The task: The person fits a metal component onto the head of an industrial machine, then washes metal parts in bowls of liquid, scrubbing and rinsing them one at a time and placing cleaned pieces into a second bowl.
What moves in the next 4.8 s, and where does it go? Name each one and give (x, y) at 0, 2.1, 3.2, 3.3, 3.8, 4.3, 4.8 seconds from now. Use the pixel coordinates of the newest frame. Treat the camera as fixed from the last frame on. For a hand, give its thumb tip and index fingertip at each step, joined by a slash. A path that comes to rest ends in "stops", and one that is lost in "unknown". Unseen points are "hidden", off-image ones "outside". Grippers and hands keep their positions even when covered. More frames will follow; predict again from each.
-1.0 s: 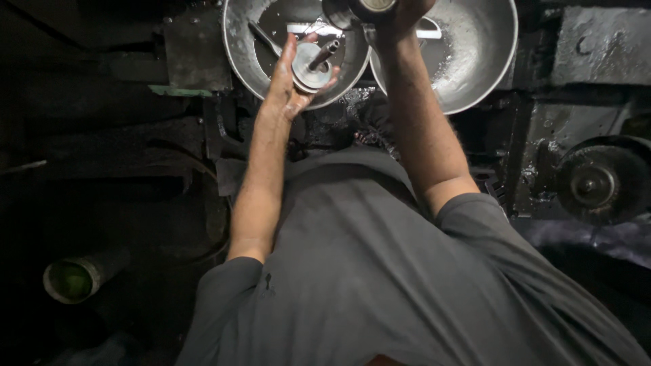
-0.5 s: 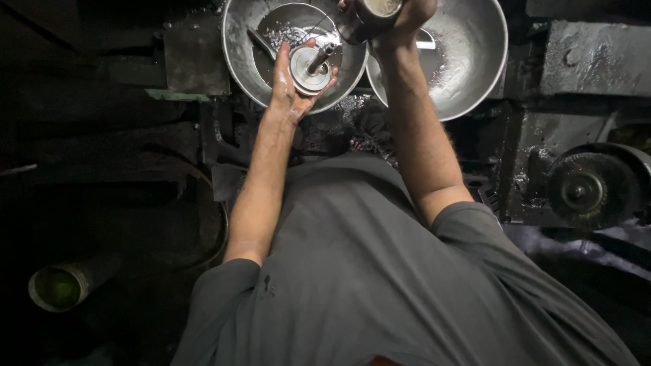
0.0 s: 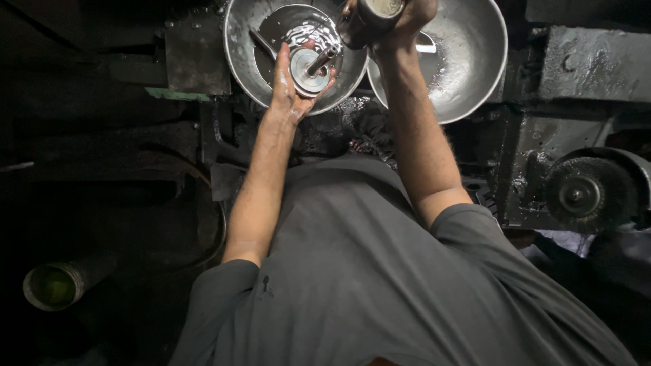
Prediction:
metal disc with shaft: (311, 70) (295, 66) (296, 63) (296, 62) (298, 56) (297, 47) (297, 33)
plastic squeeze bottle: (369, 20) (319, 55) stops
thin metal wire rod: hidden (332, 19) (314, 17) (328, 6) outside outside outside
left hand: (281, 40)/(316, 40) (259, 40)/(290, 37) (261, 41)/(290, 38) (262, 40)/(293, 37) (262, 30)/(290, 24) (261, 29)/(284, 25) (261, 9)/(285, 5)
right hand: outside outside (323, 3)/outside outside outside outside outside

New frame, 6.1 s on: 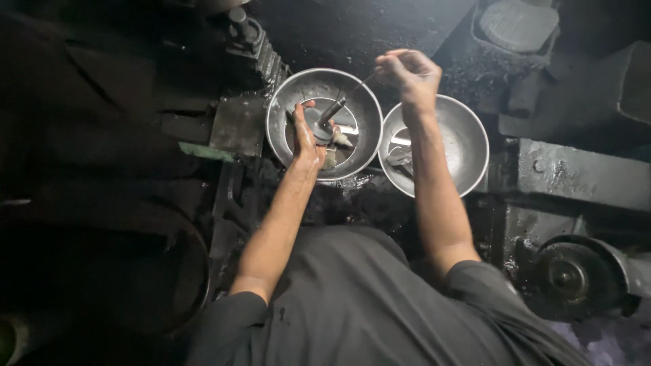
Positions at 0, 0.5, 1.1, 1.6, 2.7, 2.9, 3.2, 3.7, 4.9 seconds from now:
metal disc with shaft: (320, 124) (324, 125) (322, 128) (321, 130) (310, 140) (333, 134) (332, 109) (334, 111) (318, 131)
thin metal wire rod: (363, 82) (375, 84) (370, 89) (362, 96) (420, 145) (428, 152) stops
left hand: (297, 105)/(314, 105) (298, 106)/(315, 107) (302, 108)/(317, 109) (297, 109)/(313, 109) (285, 121)/(306, 121) (308, 113)/(333, 112) (290, 104)/(337, 94) (285, 107)/(331, 93) (315, 103)/(311, 109)
right hand: (378, 65)/(377, 62) (384, 71)/(377, 62) (387, 68)/(384, 57) (384, 75)/(379, 67) (397, 121)/(410, 101) (372, 108)/(355, 98) (400, 73)/(368, 81) (409, 75)/(360, 75) unknown

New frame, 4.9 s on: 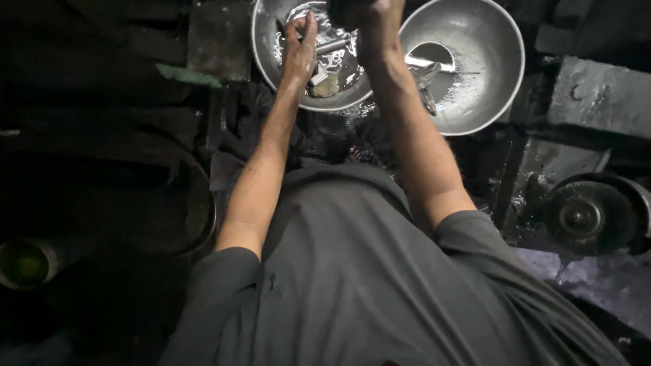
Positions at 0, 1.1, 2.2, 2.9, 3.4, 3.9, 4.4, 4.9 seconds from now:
metal disc with shaft: (317, 46) (314, 60) (318, 69) (297, 41) (316, 56) (303, 32) (299, 20) (293, 6)
plastic squeeze bottle: hidden (368, 11) (369, 13) (331, 30) (330, 35) (330, 41) stops
thin metal wire rod: (450, 72) (450, 72) (450, 72) (450, 72) (450, 72) (450, 72) (435, 70) (444, 71)
left hand: (312, 6)/(308, 14) (296, 30)/(319, 16) (319, 31)/(328, 22) (299, 13)/outside (324, 42)/(334, 30) (318, 11)/(313, 9) outside (300, 6)/outside

